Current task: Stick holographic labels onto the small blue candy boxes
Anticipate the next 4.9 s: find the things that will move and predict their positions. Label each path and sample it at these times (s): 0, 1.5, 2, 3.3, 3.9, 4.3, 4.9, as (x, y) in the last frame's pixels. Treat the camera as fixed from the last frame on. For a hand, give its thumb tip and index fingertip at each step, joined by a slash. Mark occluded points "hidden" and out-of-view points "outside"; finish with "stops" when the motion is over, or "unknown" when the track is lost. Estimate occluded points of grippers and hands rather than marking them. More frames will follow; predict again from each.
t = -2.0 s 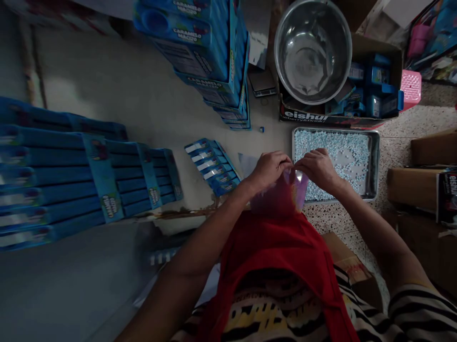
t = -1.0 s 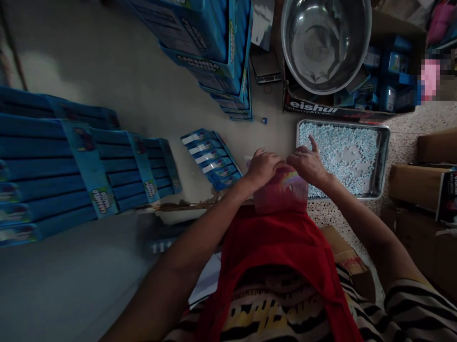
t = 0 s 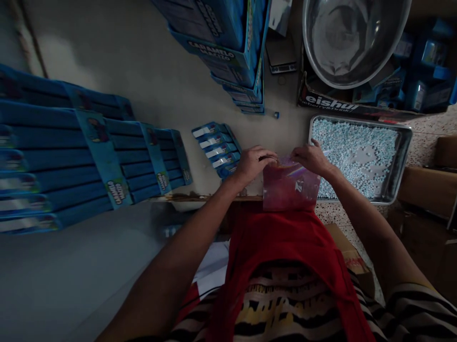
holographic label sheet: (291, 186) (300, 167) (294, 166) (294, 160) stops
left hand: (275, 160)/(277, 157) (264, 140)/(265, 141) (261, 132)/(263, 132) (212, 174)/(217, 177) (220, 171)/(223, 173) (206, 179)/(212, 181) (217, 192)/(221, 195)
right hand: (293, 156)/(291, 160) (270, 148)/(261, 141) (268, 160)/(270, 164) (227, 165)/(236, 168) (228, 164)/(240, 166) (219, 162)/(241, 160) (228, 184)/(242, 178)

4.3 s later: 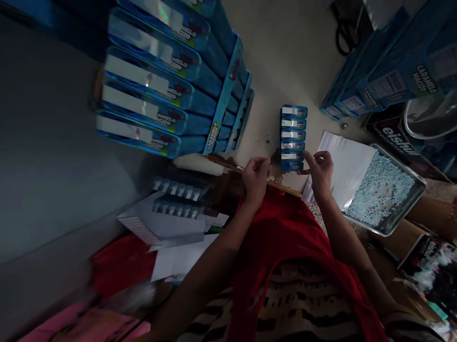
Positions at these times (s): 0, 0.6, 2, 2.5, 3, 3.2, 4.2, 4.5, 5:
holographic label sheet: (343, 171) (343, 171) (343, 171) (343, 171) (332, 180) (328, 176) (316, 178) (316, 178) (312, 180)
pack of blue candy boxes: (293, 139) (293, 139) hidden (115, 26) (86, 47) stops
left hand: (272, 158)/(269, 160) (280, 175)/(274, 178) unknown
right hand: (303, 151)/(315, 157) (293, 172)/(304, 171) unknown

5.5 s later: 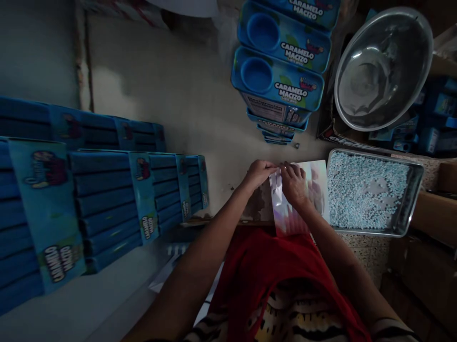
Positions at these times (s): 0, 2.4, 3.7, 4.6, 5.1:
left hand: (278, 170)/(278, 170) outside unknown
right hand: (283, 177)/(278, 165) outside unknown

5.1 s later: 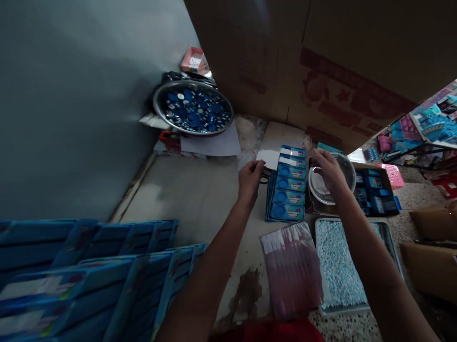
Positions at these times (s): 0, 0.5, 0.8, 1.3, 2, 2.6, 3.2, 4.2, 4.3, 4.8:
holographic label sheet: (291, 270) (291, 270) (293, 265) (296, 272) (287, 275) (287, 278) (286, 274) stops
holographic label strip: hidden hidden hidden hidden hidden hidden (304, 277) (287, 167) stops
left hand: (267, 162)/(266, 167) (238, 231)/(239, 232) (276, 246)/(275, 238) (276, 238)/(276, 238) (270, 238)/(271, 239) (270, 241)/(271, 243) (272, 237)/(278, 243) (277, 163)/(274, 168) stops
right hand: (310, 153)/(312, 158) (316, 217)/(310, 219) (303, 253)/(300, 246) (295, 249)/(291, 241) (283, 258)/(276, 252) (280, 257)/(278, 256) (295, 268)/(299, 269) (294, 167)/(305, 172) stops

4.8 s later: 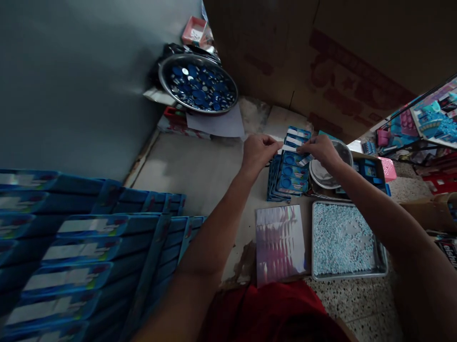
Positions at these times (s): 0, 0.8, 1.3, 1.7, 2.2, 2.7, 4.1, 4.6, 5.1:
holographic label strip: hidden (313, 150) (304, 153) (298, 149) (289, 158) (289, 159) hidden hidden (291, 159)
left hand: (282, 143)/(279, 148) (301, 151)/(295, 154) (284, 136)/(283, 151) (292, 149)/(284, 156) (285, 154)/(274, 159) (286, 154)/(276, 164) (271, 216)/(271, 217) (270, 215)/(271, 214) (292, 222)/(291, 225)
right hand: (297, 150)/(305, 152) (294, 126)/(317, 135) (305, 142)/(312, 139) (304, 146)/(312, 140) (298, 160)/(307, 150) (294, 159)/(306, 149) (280, 224)/(274, 215) (288, 232)/(288, 233) (308, 225)/(310, 226)

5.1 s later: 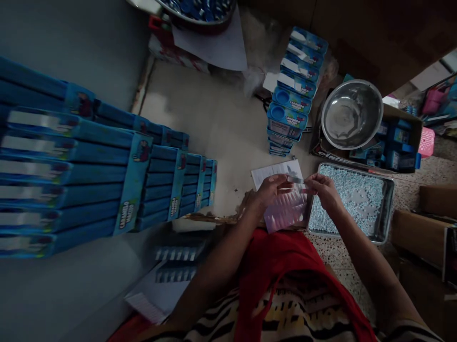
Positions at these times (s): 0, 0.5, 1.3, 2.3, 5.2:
pack of blue candy boxes: (298, 81) (298, 81) (298, 81) (298, 81) (209, 138)
holographic label strip: (301, 37) (301, 37) (301, 37) (301, 37) (208, 102)
holographic label strip: (298, 51) (298, 51) (298, 51) (298, 51) (208, 113)
holographic label strip: (293, 66) (293, 66) (293, 66) (293, 66) (211, 126)
holographic label strip: (288, 81) (288, 81) (288, 81) (288, 81) (213, 139)
holographic label strip: (298, 185) (303, 138) (282, 95) (274, 73) (213, 151)
holographic label strip: hidden hidden hidden (289, 106) (217, 166)
left hand: (288, 174)/(288, 179) (289, 131)/(280, 137) (275, 88)/(265, 88) (289, 116)/(268, 109) (186, 118)/(218, 121)
right hand: (304, 179)/(307, 182) (315, 135)/(316, 145) (296, 98)/(301, 107) (281, 29)/(313, 75) (212, 137)/(228, 124)

